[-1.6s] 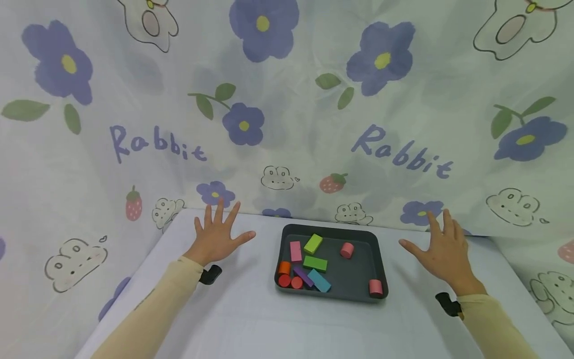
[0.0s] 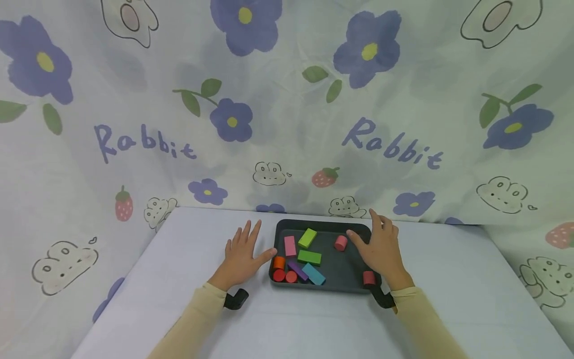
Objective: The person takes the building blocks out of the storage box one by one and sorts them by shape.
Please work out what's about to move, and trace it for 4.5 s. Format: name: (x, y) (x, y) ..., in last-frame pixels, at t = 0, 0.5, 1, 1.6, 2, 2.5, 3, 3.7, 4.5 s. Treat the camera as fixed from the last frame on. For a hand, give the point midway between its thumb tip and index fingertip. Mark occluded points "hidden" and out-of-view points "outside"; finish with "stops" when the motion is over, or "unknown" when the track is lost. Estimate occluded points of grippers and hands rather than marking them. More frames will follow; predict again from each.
pink cylinder block: (340, 242) (340, 242) (340, 242) (339, 242) (339, 243) (341, 243) (348, 241) (365, 237) (381, 233)
right hand: (352, 221) (340, 233) (332, 238) (330, 242) (329, 244) (333, 243) (338, 240) (356, 235) (374, 231)

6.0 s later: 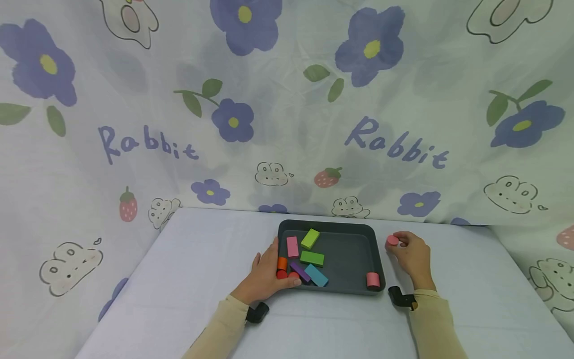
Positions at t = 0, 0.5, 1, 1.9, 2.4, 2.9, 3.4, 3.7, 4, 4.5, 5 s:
right hand: (385, 243) (383, 243) (383, 243) (385, 237) (375, 242) (370, 252) (363, 263) (361, 268) (358, 274) (358, 279) (361, 284)

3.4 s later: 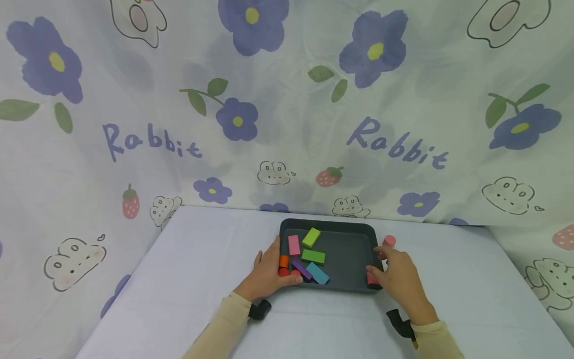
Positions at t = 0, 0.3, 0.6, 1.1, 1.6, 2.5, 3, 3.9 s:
pink cylinder block: (372, 278) (372, 278) (372, 275) hidden hidden (365, 277) (365, 268) (375, 253)
right hand: (364, 261) (362, 266) (359, 272) (359, 277) (362, 282) (359, 283) (357, 272) (366, 255)

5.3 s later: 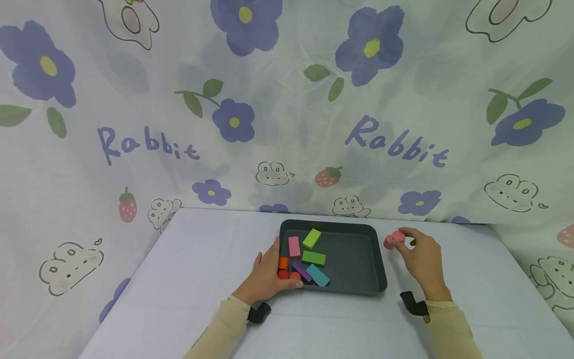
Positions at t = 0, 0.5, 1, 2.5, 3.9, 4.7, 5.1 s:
right hand: (390, 237) (397, 236) (399, 237) (399, 242) (357, 241) (315, 257) (301, 261)

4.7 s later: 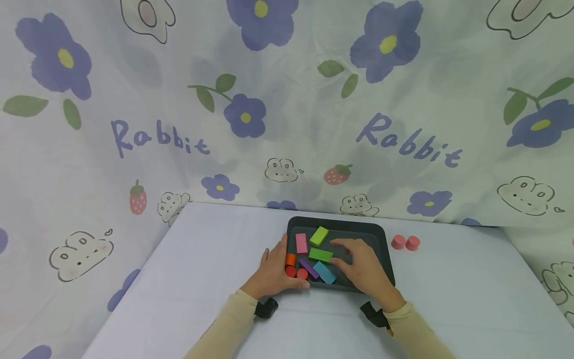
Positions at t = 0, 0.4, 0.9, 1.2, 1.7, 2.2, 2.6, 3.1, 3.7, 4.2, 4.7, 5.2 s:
red cylinder block: (302, 273) (302, 273) (302, 273) (302, 273) (302, 274) (301, 273) (305, 271) (309, 266) (322, 258) (338, 253) (353, 248) (367, 243)
right hand: (323, 255) (309, 258) (296, 268) (292, 274) (293, 275) (292, 277) (294, 276) (299, 271) (312, 261) (328, 258) (344, 254) (359, 247)

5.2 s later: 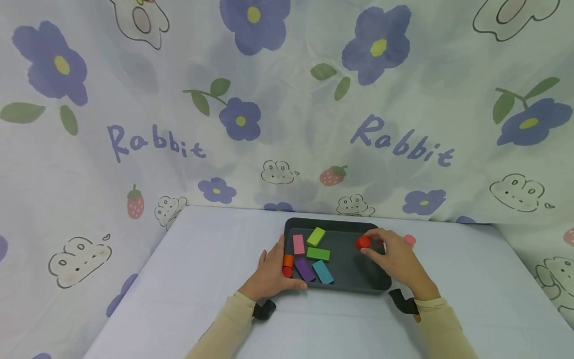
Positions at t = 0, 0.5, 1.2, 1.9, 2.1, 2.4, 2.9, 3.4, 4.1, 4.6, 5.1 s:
red cylinder block: (363, 242) (377, 238) (398, 233) (416, 231) (420, 232) (423, 233) (425, 237) (424, 242) stops
right hand: (355, 247) (369, 241) (391, 235) (410, 234) (414, 235) (418, 236) (420, 240) (420, 244) (419, 246) (422, 243) (408, 235)

